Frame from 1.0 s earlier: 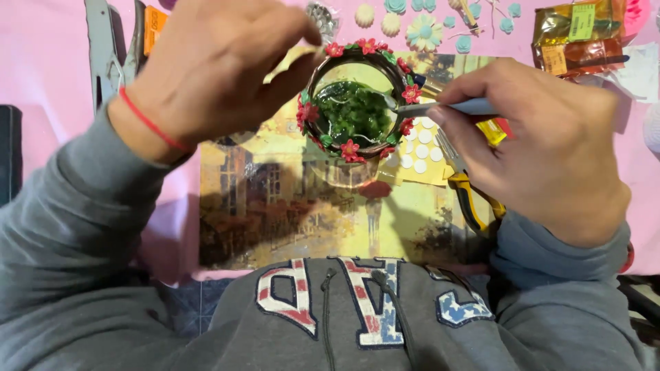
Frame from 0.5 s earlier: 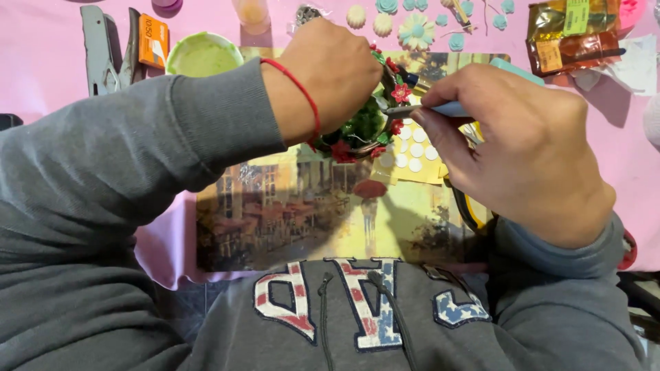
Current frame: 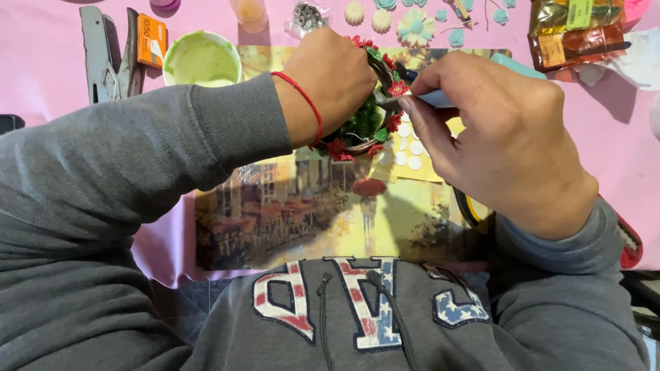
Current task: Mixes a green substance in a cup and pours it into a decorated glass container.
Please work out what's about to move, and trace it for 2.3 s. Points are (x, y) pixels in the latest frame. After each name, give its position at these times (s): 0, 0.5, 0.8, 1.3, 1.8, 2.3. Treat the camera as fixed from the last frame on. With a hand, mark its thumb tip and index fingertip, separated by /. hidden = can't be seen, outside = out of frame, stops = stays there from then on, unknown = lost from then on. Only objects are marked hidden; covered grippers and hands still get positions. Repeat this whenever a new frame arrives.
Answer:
metal spoon with light blue handle: (423, 99) (405, 84) (405, 89) (404, 85) (417, 98) (420, 97)
left hand: (351, 77)/(335, 87) (360, 71)/(346, 77) (366, 74)/(351, 77) (367, 74)/(347, 81) (361, 70)/(343, 79) (355, 76)/(339, 83)
right hand: (418, 97)/(426, 88) (399, 86)/(408, 75) (399, 86)/(408, 77) (398, 87)/(408, 73) (413, 95)/(424, 85) (417, 98)/(426, 83)

